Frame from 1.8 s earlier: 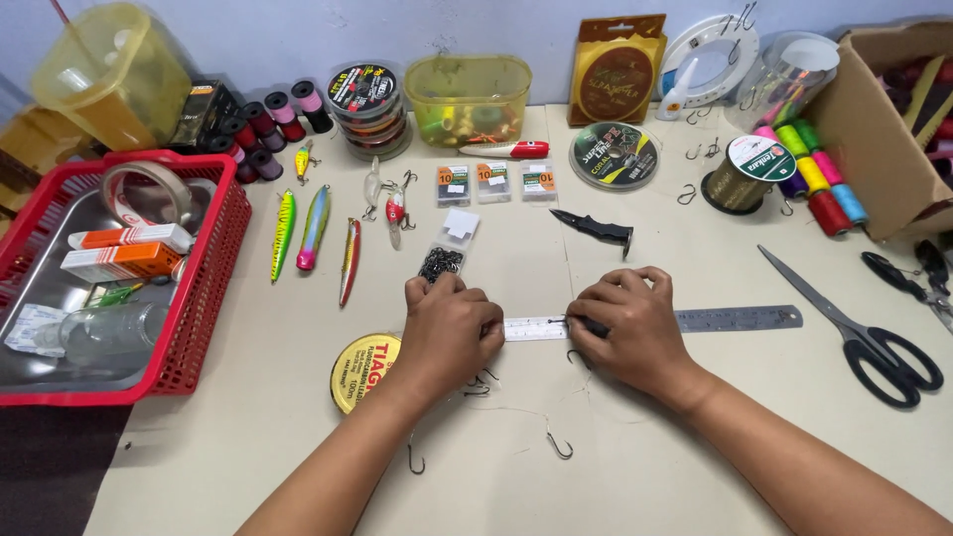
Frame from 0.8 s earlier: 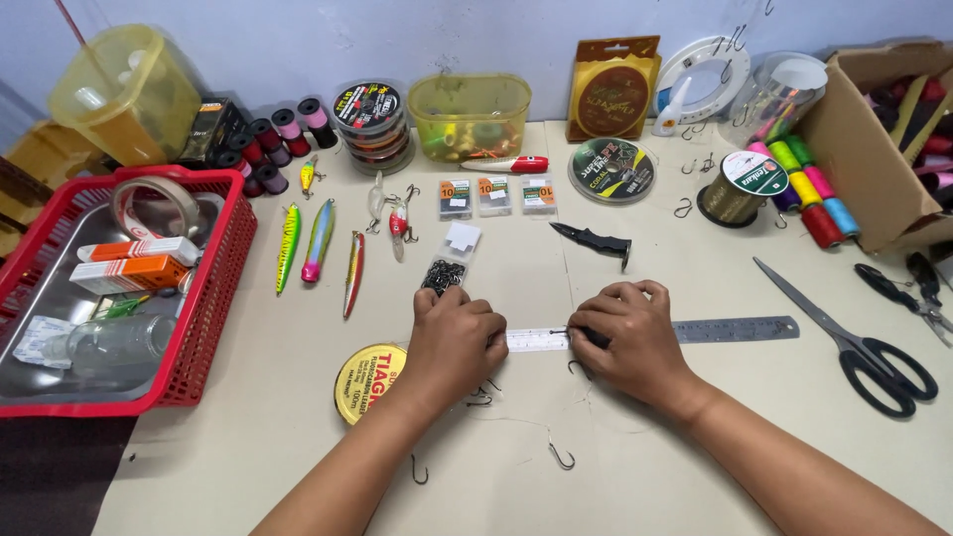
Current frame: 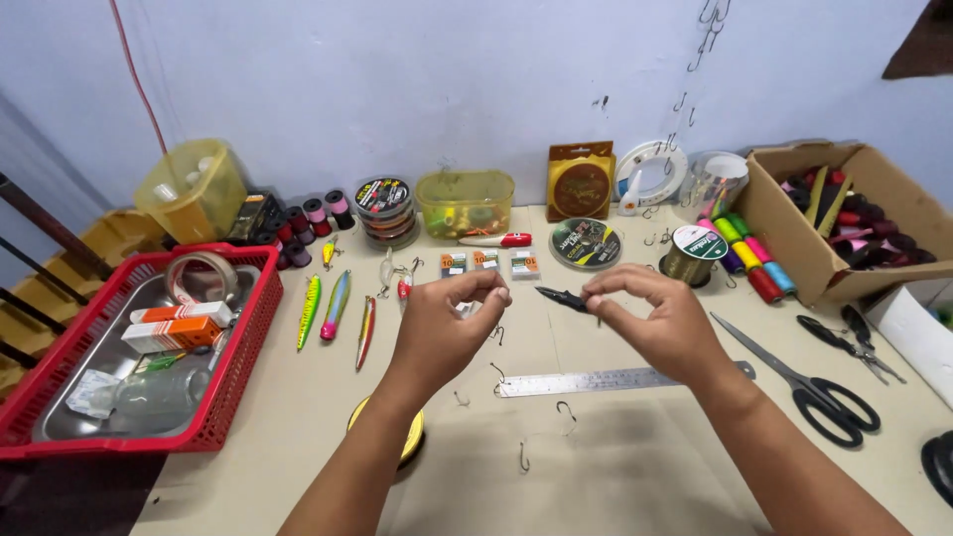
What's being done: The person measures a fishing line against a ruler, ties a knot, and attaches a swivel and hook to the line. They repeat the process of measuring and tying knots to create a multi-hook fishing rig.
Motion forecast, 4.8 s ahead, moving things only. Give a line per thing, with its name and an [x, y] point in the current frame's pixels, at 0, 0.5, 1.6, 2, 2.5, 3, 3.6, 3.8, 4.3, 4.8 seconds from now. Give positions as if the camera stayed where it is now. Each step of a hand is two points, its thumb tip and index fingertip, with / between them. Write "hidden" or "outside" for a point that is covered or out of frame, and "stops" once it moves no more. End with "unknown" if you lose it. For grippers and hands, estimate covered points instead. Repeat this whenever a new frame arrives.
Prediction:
fishing line rig with several hooks: [502, 372] [489, 380] [501, 387] [493, 390] [504, 391] [499, 397] [479, 371] [488, 375] [497, 369] [492, 387]
left hand: [500, 296]/[509, 287] [505, 299]/[515, 290] [517, 302]/[524, 299] [525, 310]/[532, 307] [526, 314]/[537, 306] [537, 327]/[541, 322] [473, 267]/[477, 263] [473, 268]/[477, 266] [504, 286]/[513, 284] [522, 296]/[528, 294]
right hand: [591, 301]/[585, 295] [536, 300]/[526, 290] [532, 300]/[526, 295] [533, 312]/[529, 299] [541, 321]/[545, 303] [543, 347]/[550, 332] [600, 253]/[598, 237] [528, 324]/[519, 317] [547, 285]/[535, 263] [552, 291]/[555, 262]

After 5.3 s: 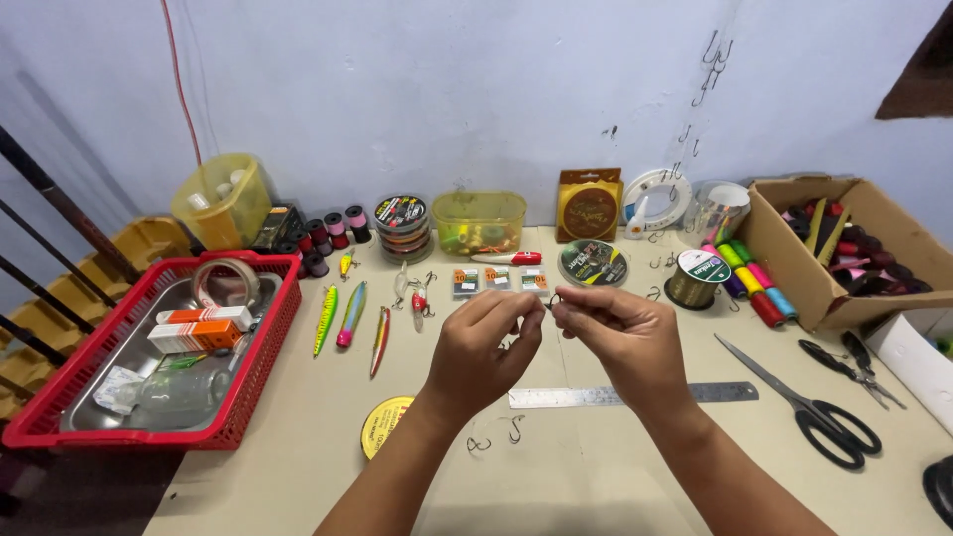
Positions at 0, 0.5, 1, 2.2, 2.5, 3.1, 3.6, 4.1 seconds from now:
left hand: [540, 311]/[544, 309] [533, 314]/[539, 312] [529, 327]/[536, 325] [532, 318]/[538, 314] [528, 332]/[536, 333] [536, 332]/[541, 329] [537, 326]/[544, 314] [532, 321]/[539, 316]
right hand: [558, 317]/[559, 293] [551, 322]/[544, 300] [563, 326]/[554, 325] [551, 330]/[543, 314] [544, 339]/[528, 331] [565, 321]/[561, 312] [559, 318]/[563, 301] [560, 330]/[560, 310]

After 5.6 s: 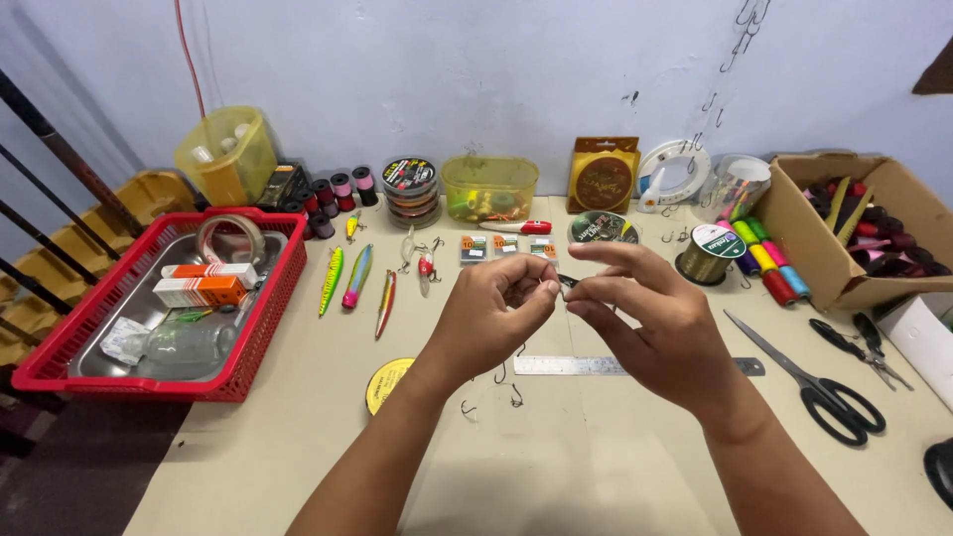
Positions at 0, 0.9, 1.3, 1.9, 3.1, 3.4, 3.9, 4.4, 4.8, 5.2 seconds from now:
fishing line rig with several hooks: [509, 369] [513, 372] [505, 390] [520, 383] [503, 391] [503, 391] [503, 388] [509, 377] [518, 388] [515, 399]
left hand: [553, 290]/[557, 288] [551, 292]/[557, 290] [566, 291]/[569, 287] [550, 291]/[554, 291] [536, 289]/[543, 283] [537, 288]/[547, 285] [541, 288]/[549, 284] [543, 293]/[549, 294] [563, 304]/[571, 304] [567, 308]/[571, 312]
right hand: [578, 300]/[571, 300] [617, 291]/[624, 301] [618, 290]/[615, 299] [624, 292]/[618, 301] [627, 278]/[622, 285] [630, 282]/[625, 284] [630, 282]/[624, 286] [622, 286]/[613, 277] [584, 301]/[581, 301] [597, 302]/[592, 309]

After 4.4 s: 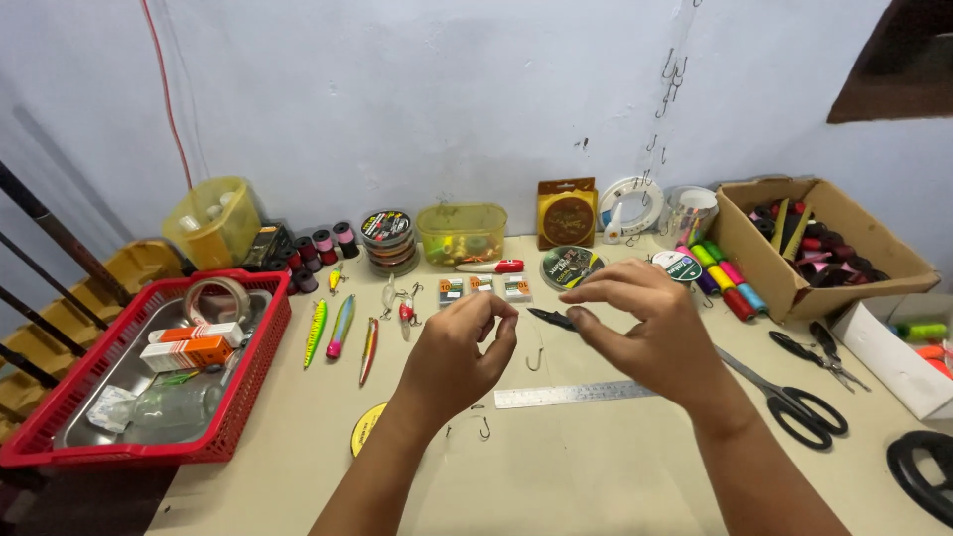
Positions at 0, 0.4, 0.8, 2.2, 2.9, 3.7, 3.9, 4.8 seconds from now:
fishing line rig with several hooks: [481, 405] [489, 414] [486, 424] [480, 424] [482, 421] [496, 425] [513, 431] [528, 406]
left hand: [507, 323]/[512, 323] [525, 332]/[531, 331] [528, 335]/[531, 338] [515, 326]/[521, 322] [515, 326]/[520, 322] [542, 335]/[548, 330] [553, 339]/[559, 335] [538, 353]/[540, 345]
right hand: [572, 310]/[563, 304] [542, 327]/[540, 327] [554, 327]/[549, 334] [545, 324]/[533, 321] [543, 320]/[534, 324] [575, 317]/[559, 321] [590, 311]/[580, 311] [590, 317]/[580, 313]

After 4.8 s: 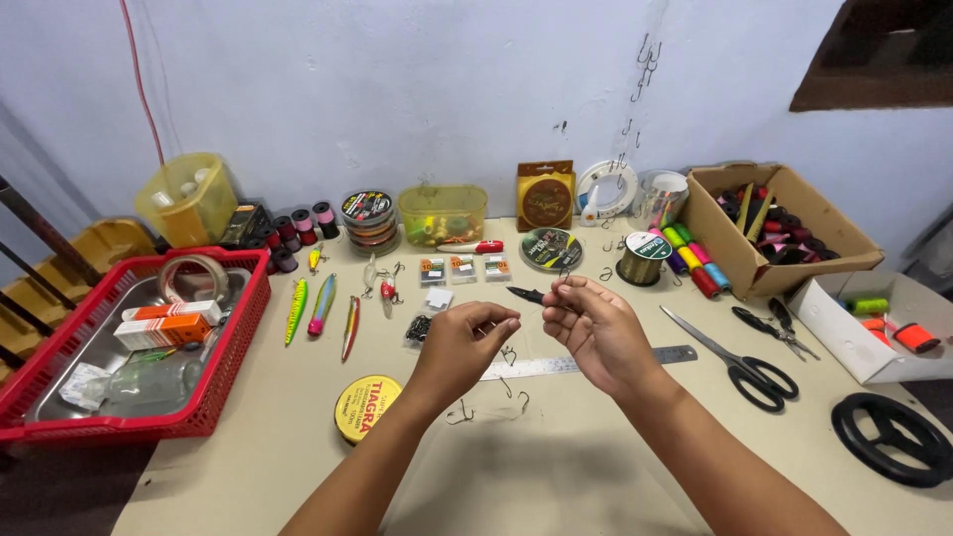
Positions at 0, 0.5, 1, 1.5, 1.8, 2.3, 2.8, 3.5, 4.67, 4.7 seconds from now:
fishing line rig with several hooks: [505, 372] [500, 378] [509, 379] [545, 378] [546, 378] [528, 378] [528, 381] [513, 389] stops
yellow Tiagra fishing line spool: [369, 408] [369, 408] [369, 408] [369, 408] [369, 408] [369, 408] [369, 408] [421, 406] stops
left hand: [515, 322]/[517, 314] [509, 325]/[501, 349] [493, 337]/[497, 327] [478, 372]/[485, 360] [479, 360]/[475, 367] [448, 342]/[423, 380] [438, 345]/[420, 383] [402, 324]/[399, 355] [431, 348]/[416, 375] [429, 346]/[415, 374]
right hand: [564, 288]/[555, 285] [586, 303]/[576, 302] [597, 303]/[587, 303] [669, 281]/[660, 281] [667, 291]/[658, 291] [620, 310]/[615, 310] [614, 316]/[609, 314] [567, 339]/[561, 340] [598, 324]/[594, 324] [599, 323]/[595, 323]

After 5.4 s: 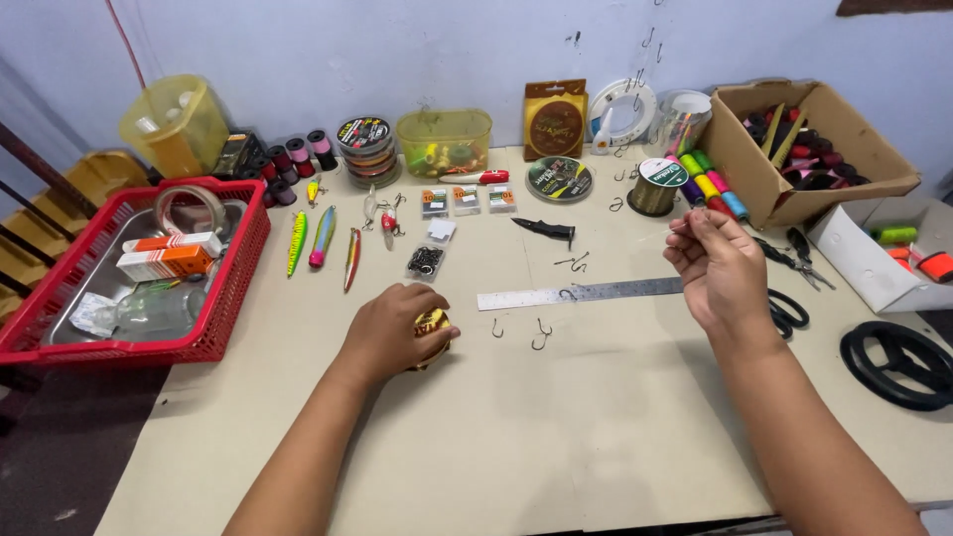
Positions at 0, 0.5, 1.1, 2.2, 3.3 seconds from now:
fishing line rig with several hooks: [558, 296] [560, 300] [532, 307] [511, 313] [651, 332]
yellow Tiagra fishing line spool: [421, 333] [388, 349] [377, 350] stops
left hand: [450, 333]/[444, 311] [417, 339]/[411, 329] [445, 301]/[450, 263] [539, 230]/[562, 219] [601, 319]/[611, 321]
right hand: [698, 214]/[693, 214] [675, 214]/[668, 213] [559, 230]/[552, 230] [475, 342]/[476, 346] [728, 304]/[730, 303]

